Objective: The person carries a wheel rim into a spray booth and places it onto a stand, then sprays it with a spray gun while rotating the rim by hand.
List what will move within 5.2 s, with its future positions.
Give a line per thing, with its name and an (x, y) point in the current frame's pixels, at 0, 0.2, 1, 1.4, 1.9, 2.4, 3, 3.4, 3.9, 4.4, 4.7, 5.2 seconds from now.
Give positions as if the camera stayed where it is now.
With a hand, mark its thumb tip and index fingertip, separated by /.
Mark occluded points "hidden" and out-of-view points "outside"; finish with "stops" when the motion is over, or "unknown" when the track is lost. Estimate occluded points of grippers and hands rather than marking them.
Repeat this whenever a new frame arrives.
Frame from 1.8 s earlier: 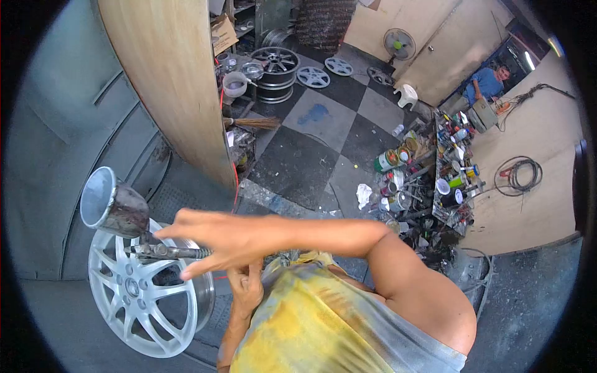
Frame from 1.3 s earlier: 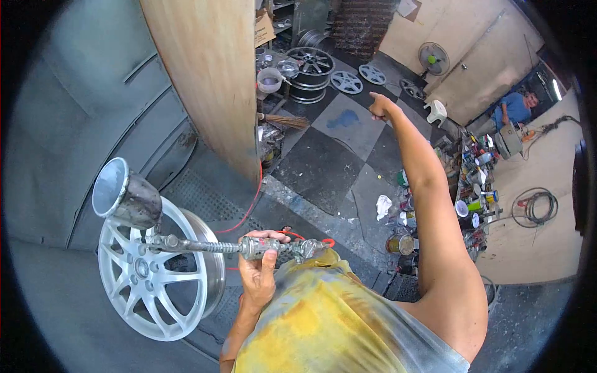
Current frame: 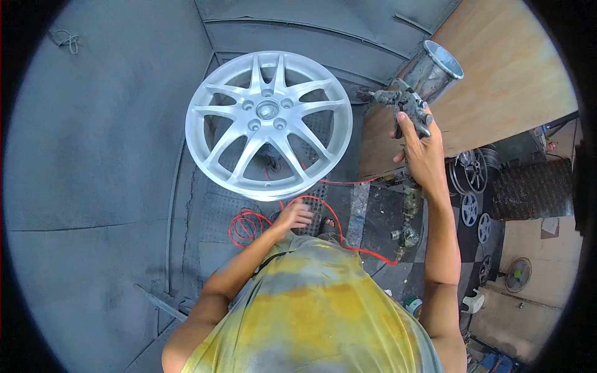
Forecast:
metal spray gun with cup: (410, 101) (402, 97) (392, 73) (380, 98) (402, 86) (369, 102) (389, 96) (387, 110) (416, 105) (395, 127) (371, 155) (367, 138)
red air hose: (341, 238) (336, 236) (326, 236) (329, 237) (331, 242) (330, 240) (331, 241) (336, 245) (368, 258) (381, 263) (390, 261) (391, 264)
left hand: (301, 200)/(309, 209) (263, 197)/(275, 198) (224, 179)/(238, 177) (221, 181)/(241, 176) (239, 187)/(254, 183) (229, 181)/(244, 177) (229, 176)/(238, 173) (223, 178)/(239, 170) (234, 194)/(251, 183) (244, 196)/(256, 188) (249, 192)/(257, 187) (259, 197)/(267, 191)
right hand: (402, 115)/(401, 108) (392, 107)/(392, 104) (380, 79)/(382, 82) (370, 111)/(368, 109) (391, 96)/(393, 97) (357, 119)/(359, 117) (376, 107)/(377, 106) (372, 123)/(374, 123) (405, 116)/(404, 120) (393, 143)/(386, 142) (374, 176)/(369, 172) (366, 161)/(361, 151)

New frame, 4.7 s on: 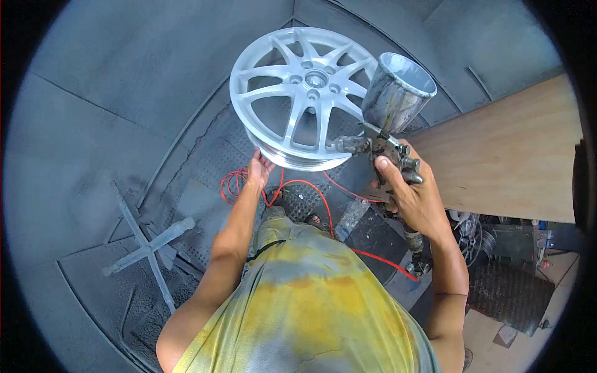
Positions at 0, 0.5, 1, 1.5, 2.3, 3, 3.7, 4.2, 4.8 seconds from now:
metal spray gun with cup: (386, 140) (388, 124) (345, 135) (368, 125) (353, 134) (319, 128) (346, 108) (350, 123) (367, 113)
red air hose: (360, 253) (358, 260) (348, 259) (348, 258) (347, 259) (337, 258) (336, 255) (352, 249) (328, 157)
left hand: (256, 146)/(267, 146) (263, 155)/(273, 154) (307, 172)/(317, 177) (303, 189)/(307, 192) (296, 196)/(300, 199) (251, 153)/(258, 152) (286, 169)/(290, 171) (330, 195)/(335, 198) (337, 207)/(347, 203)
right hand: (381, 158)/(377, 157) (379, 143)/(378, 136) (335, 157)/(339, 152) (355, 148)/(359, 138) (342, 159)/(347, 146) (310, 157)/(317, 144) (332, 130)/(336, 126) (340, 141)/(343, 137) (350, 127)/(360, 115)

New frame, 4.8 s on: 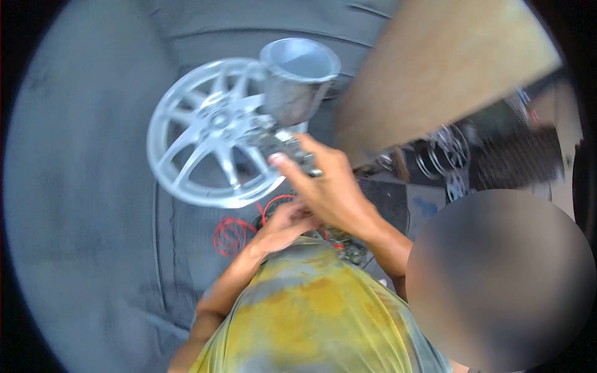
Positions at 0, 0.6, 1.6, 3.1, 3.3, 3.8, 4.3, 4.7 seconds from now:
metal spray gun with cup: (285, 135) (354, 119) (360, 129) (255, 176) (266, 142) (236, 152) (326, 180) (360, 135)
red air hose: (278, 200) (392, 216) (400, 220) (266, 272) (264, 274) (255, 283) (293, 276) (300, 272)
left hand: (318, 222)/(325, 211) (324, 204)/(327, 188) (325, 207)/(328, 180) (237, 229)/(244, 234) (212, 208)/(224, 209) (222, 213)/(241, 216) (225, 246)/(237, 252) (231, 236)/(243, 242)
right hand: (277, 162)/(281, 140) (338, 145)/(345, 128) (345, 150)/(354, 135) (252, 203)/(256, 179) (255, 169)/(263, 149) (231, 183)/(235, 156) (322, 204)/(325, 184) (353, 156)/(355, 138)

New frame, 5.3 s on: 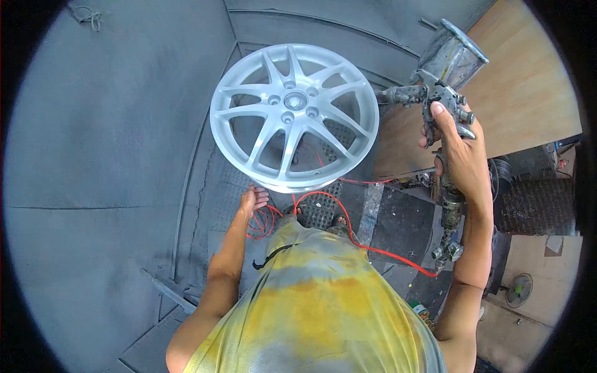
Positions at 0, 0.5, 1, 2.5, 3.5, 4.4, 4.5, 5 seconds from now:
silver split-spoke wheel rim: (295, 113) (293, 113) (292, 112) (294, 116) (295, 123) (300, 125) (300, 124) (290, 114)
metal spray gun with cup: (442, 97) (380, 43) (344, 30) (310, 51) (421, 75) (417, 249) (422, 247) (392, 258)
red air hose: (364, 247) (344, 234) (330, 229) (303, 244) (363, 270) (373, 314) (371, 313) (357, 300)
left hand: (250, 182)/(264, 190) (233, 152)/(242, 151) (238, 154)/(246, 151) (285, 214)/(292, 217) (341, 236)/(347, 238) (310, 190)/(321, 187) (306, 187)/(317, 183) (279, 175)/(290, 174)
right hand: (436, 101)/(430, 106) (368, 51)/(370, 61) (335, 40)/(345, 44) (296, 66)/(311, 67) (407, 86)/(414, 81) (405, 262)/(413, 246) (409, 260)/(417, 244) (375, 275)/(389, 255)

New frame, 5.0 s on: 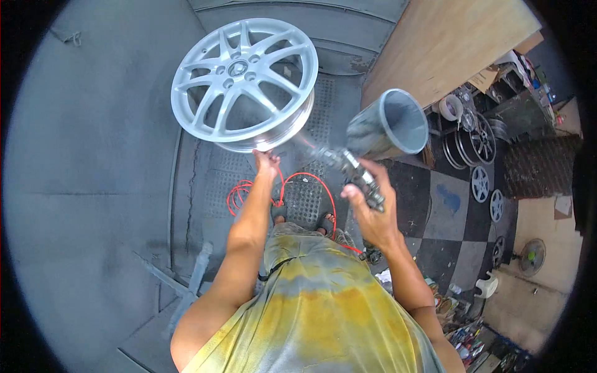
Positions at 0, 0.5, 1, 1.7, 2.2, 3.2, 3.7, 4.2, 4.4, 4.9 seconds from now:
silver split-spoke wheel rim: (243, 82) (247, 82) (241, 82) (239, 89) (240, 93) (258, 91) (260, 85) (231, 77) (222, 75) (213, 80)
metal spray gun with cup: (359, 164) (320, 180) (316, 166) (376, 123) (396, 88) outside outside outside (316, 17) (243, 28)
red air hose: (334, 228) (292, 212) (276, 138) (333, 157) (358, 164) (253, 116) (264, 118) (311, 162) (332, 173) (275, 172)
left hand: (251, 147)/(263, 145) (225, 154)/(247, 153) (200, 140)/(222, 139) (221, 180)/(237, 184) (244, 221)/(257, 224) (180, 116)/(193, 111) (257, 154)/(273, 151) (353, 123)/(364, 128) (386, 103)/(393, 94) (352, 104)/(349, 96)
right hand: (344, 188)/(356, 163) (296, 203)/(318, 178) (293, 185)/(314, 162) (369, 141)/(377, 124) (392, 101)/(393, 92) outside/(289, 6) (276, 2)/(285, 10) (301, 6)/(313, 12) (313, 24)/(324, 31) (240, 40)/(254, 42)

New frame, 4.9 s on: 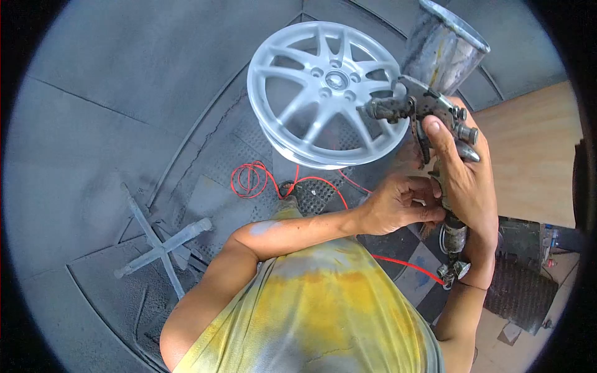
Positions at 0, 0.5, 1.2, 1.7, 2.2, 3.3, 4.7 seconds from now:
silver split-spoke wheel rim: (331, 91) (317, 77) (331, 92) (310, 84) (327, 91) (310, 82) (318, 86)
metal spray gun with cup: (429, 103) (335, 13) (411, 12) (456, 81) (475, 188) (496, 157) (479, 152)
red air hose: (379, 258) (338, 214) (348, 215) (369, 230) (406, 289) (418, 251) (430, 253)
left hand: (439, 213)/(439, 203) (384, 151)/(394, 148) (276, 158)/(279, 161) (245, 122)/(254, 125) (289, 155)/(309, 148) (251, 121)/(263, 125) (271, 149)/(289, 153)
right hand: (425, 119)/(422, 118) (323, 20)/(338, 30) (393, 9)/(404, 21) (451, 80)/(453, 91) (473, 199)/(464, 189) (491, 163)/(484, 164) (474, 158)/(470, 153)

